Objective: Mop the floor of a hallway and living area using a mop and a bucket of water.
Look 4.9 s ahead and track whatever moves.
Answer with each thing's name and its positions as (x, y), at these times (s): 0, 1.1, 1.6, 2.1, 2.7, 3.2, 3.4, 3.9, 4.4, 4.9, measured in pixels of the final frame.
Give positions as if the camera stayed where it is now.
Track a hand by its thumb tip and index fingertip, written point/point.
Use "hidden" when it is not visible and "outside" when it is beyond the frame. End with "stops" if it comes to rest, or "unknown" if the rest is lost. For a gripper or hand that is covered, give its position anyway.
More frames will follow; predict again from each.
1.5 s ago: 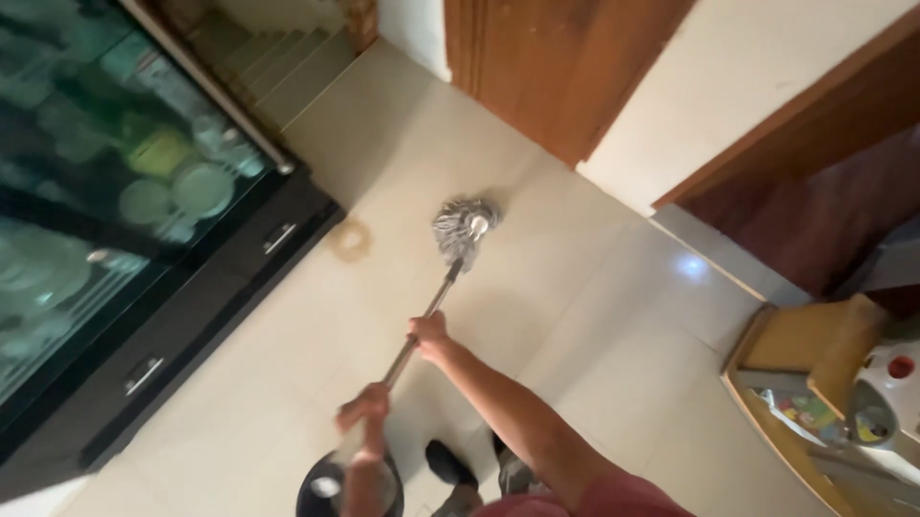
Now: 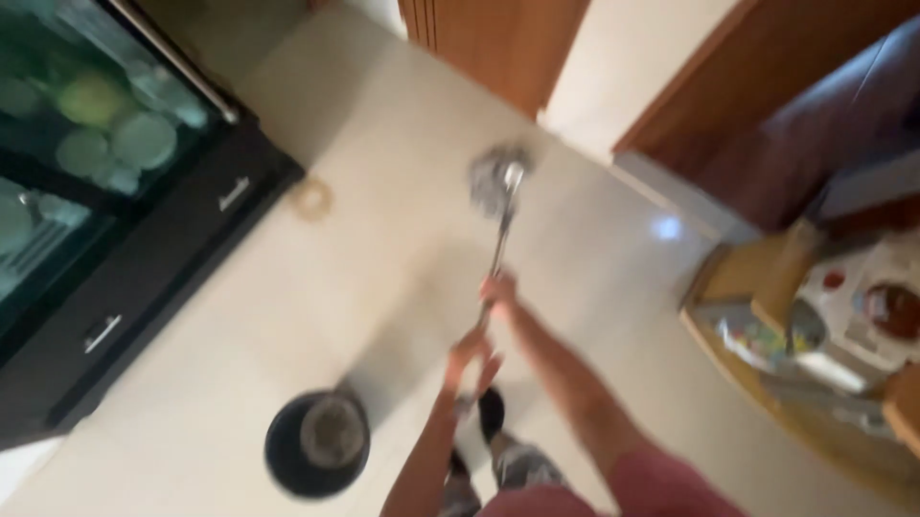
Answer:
string mop with metal handle: (499, 256) (525, 282) (551, 297) (549, 320) (532, 322) (513, 340) (561, 282) (510, 287) (597, 296) (577, 400)
left hand: (496, 351)/(488, 357) (497, 388)/(501, 383) (520, 398)/(529, 399) (553, 405)/(552, 403) (516, 409)/(525, 415) (473, 429)/(473, 434) (551, 347)/(554, 349) (500, 376)/(510, 370) (590, 370)/(589, 368) outside
right hand: (483, 274)/(490, 266) (486, 318)/(485, 320) (514, 331)/(516, 334) (530, 349)/(529, 345) (507, 358)/(532, 345) (469, 377)/(477, 386) (531, 307)/(537, 302) (482, 321)/(487, 307) (575, 320)/(575, 316) (524, 404)/(525, 410)

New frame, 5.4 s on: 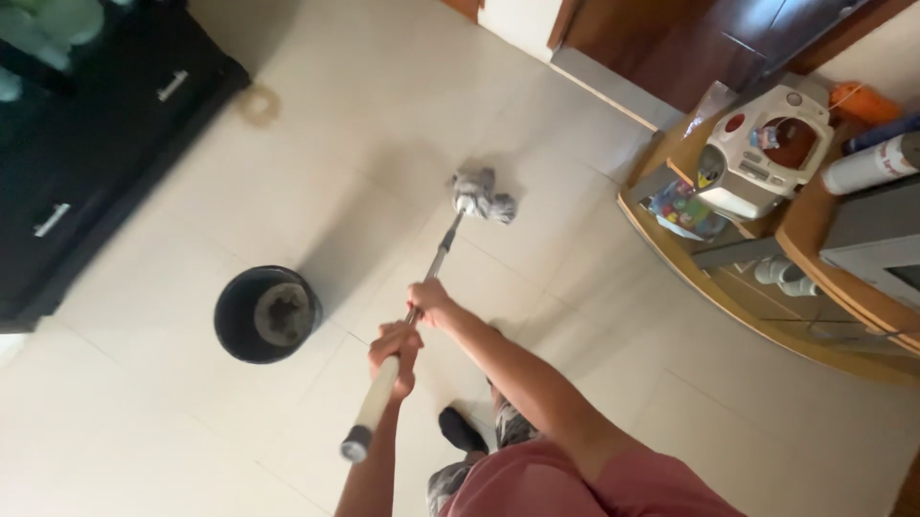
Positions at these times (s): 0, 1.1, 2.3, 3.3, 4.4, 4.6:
string mop with metal handle: (437, 264) (414, 215) (496, 229) (497, 149) (574, 139) (612, 160)
left hand: (418, 339)/(419, 351) (378, 286)/(381, 299) (497, 309)/(497, 315) (502, 226)/(505, 232) (593, 223)/(575, 220) (616, 246)/(600, 238)
right hand: (408, 294)/(407, 296) (395, 245)/(397, 245) (482, 259)/(484, 262) (470, 188)/(469, 193) (554, 174)/(554, 171) (584, 189)/(588, 189)

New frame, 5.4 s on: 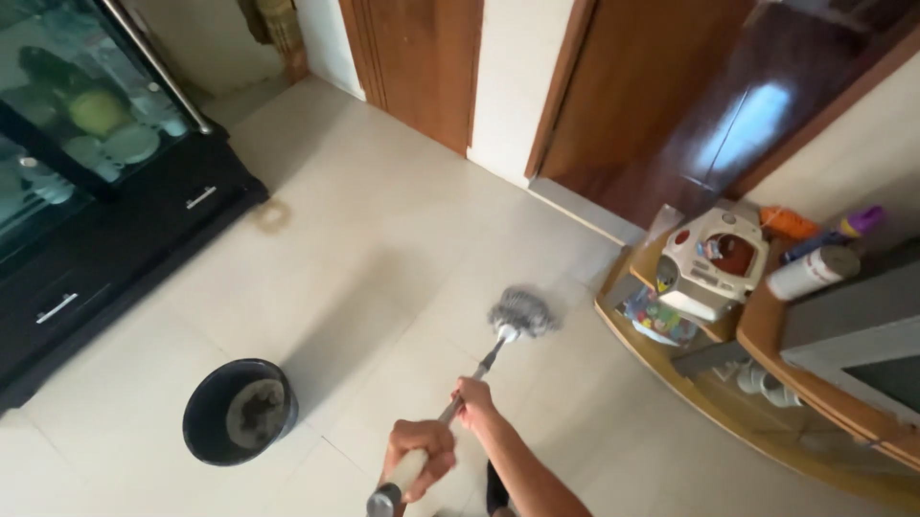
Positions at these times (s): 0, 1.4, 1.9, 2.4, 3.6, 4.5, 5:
string mop with metal handle: (480, 372) (339, 396) (481, 378) (575, 328) (548, 401) (524, 473) (606, 476)
left hand: (449, 460)/(430, 465) (271, 489)/(280, 501) (458, 462)/(444, 469) (552, 390)/(552, 386) (529, 498)/(519, 502) outside outside
right hand: (457, 378)/(460, 382) (310, 430)/(329, 411) (460, 402)/(467, 396) (551, 346)/(559, 340) (514, 420)/(518, 416) (475, 471)/(483, 473) (570, 473)/(576, 471)

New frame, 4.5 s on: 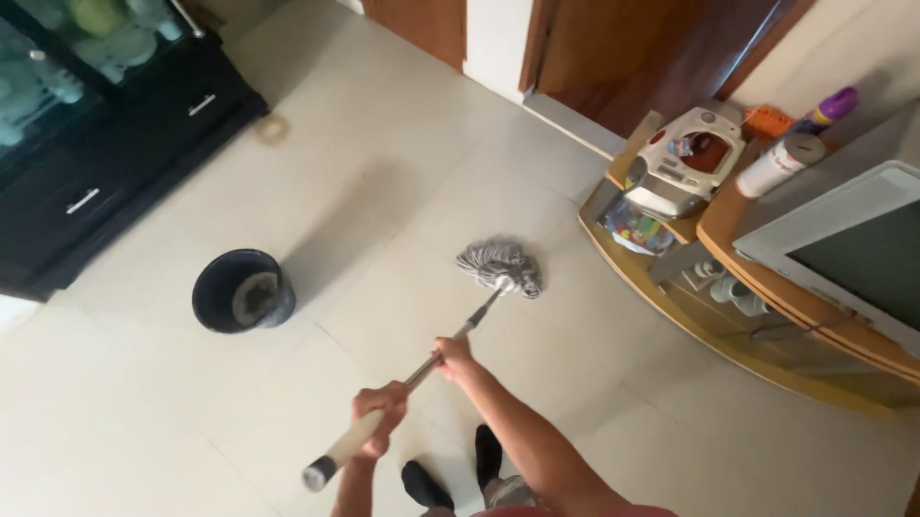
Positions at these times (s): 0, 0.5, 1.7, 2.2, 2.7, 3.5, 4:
string mop with metal handle: (464, 330) (540, 341) (668, 410) (601, 377) (535, 363) (678, 495) (570, 416)
left hand: (400, 402)/(385, 414) (514, 439)/(496, 436) (609, 425)/(598, 430) (561, 429)/(558, 441) (518, 430)/(523, 431) outside (504, 488)/(510, 457)
right hand: (433, 343)/(440, 344) (521, 353)/(526, 351) (624, 401)/(626, 403) (561, 370)/(564, 370) (510, 380)/(523, 373) (639, 500)/(656, 487) (531, 418)/(561, 421)

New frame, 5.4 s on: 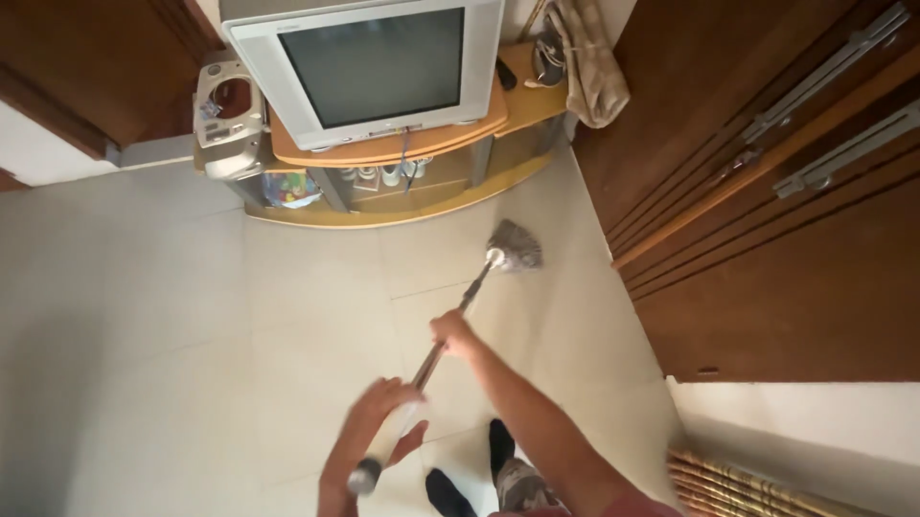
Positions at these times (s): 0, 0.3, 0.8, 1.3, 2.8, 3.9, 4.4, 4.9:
string mop with metal handle: (464, 304) (446, 307) (527, 259) (505, 308) (539, 472) outside (674, 476) (703, 487)
left hand: (423, 423)/(422, 403) (401, 397)/(388, 414) (502, 316)/(503, 319) (468, 373)/(465, 379) outside outside outside outside
right hand: (438, 336)/(441, 341) (418, 326)/(431, 312) (503, 290)/(516, 281) (472, 333)/(482, 326) (489, 473)/(496, 465) (566, 503)/(569, 501) (627, 473)/(632, 476) (656, 495)/(660, 498)

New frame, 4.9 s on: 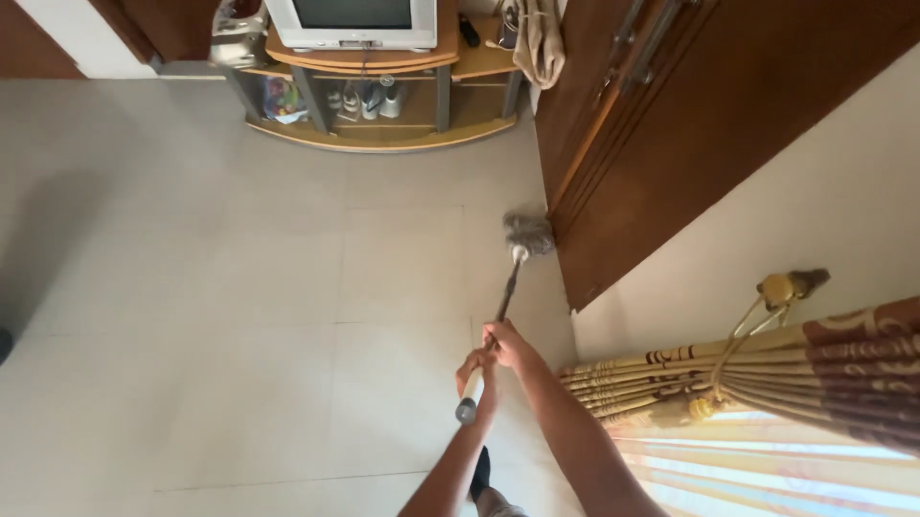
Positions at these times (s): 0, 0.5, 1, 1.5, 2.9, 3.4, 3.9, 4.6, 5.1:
string mop with metal handle: (503, 307) (487, 319) (469, 302) (437, 348) (357, 232) (322, 232) (280, 240) (276, 234) (257, 227)
left hand: (490, 350)/(492, 347) (513, 411)/(496, 417) (470, 361)/(462, 371) (410, 441)/(396, 455) (293, 246)/(278, 254) (279, 299)/(271, 307) (183, 277)/(184, 287) (167, 249)/(152, 257) (183, 272)/(185, 278)
right hand: (482, 330)/(483, 332) (478, 350)/(480, 354) (459, 333)/(466, 319) (424, 363)/(430, 362) (360, 267)/(366, 265) (328, 261)/(341, 248) (289, 267)/(297, 257) (305, 259)/(307, 258) (266, 260)/(292, 240)

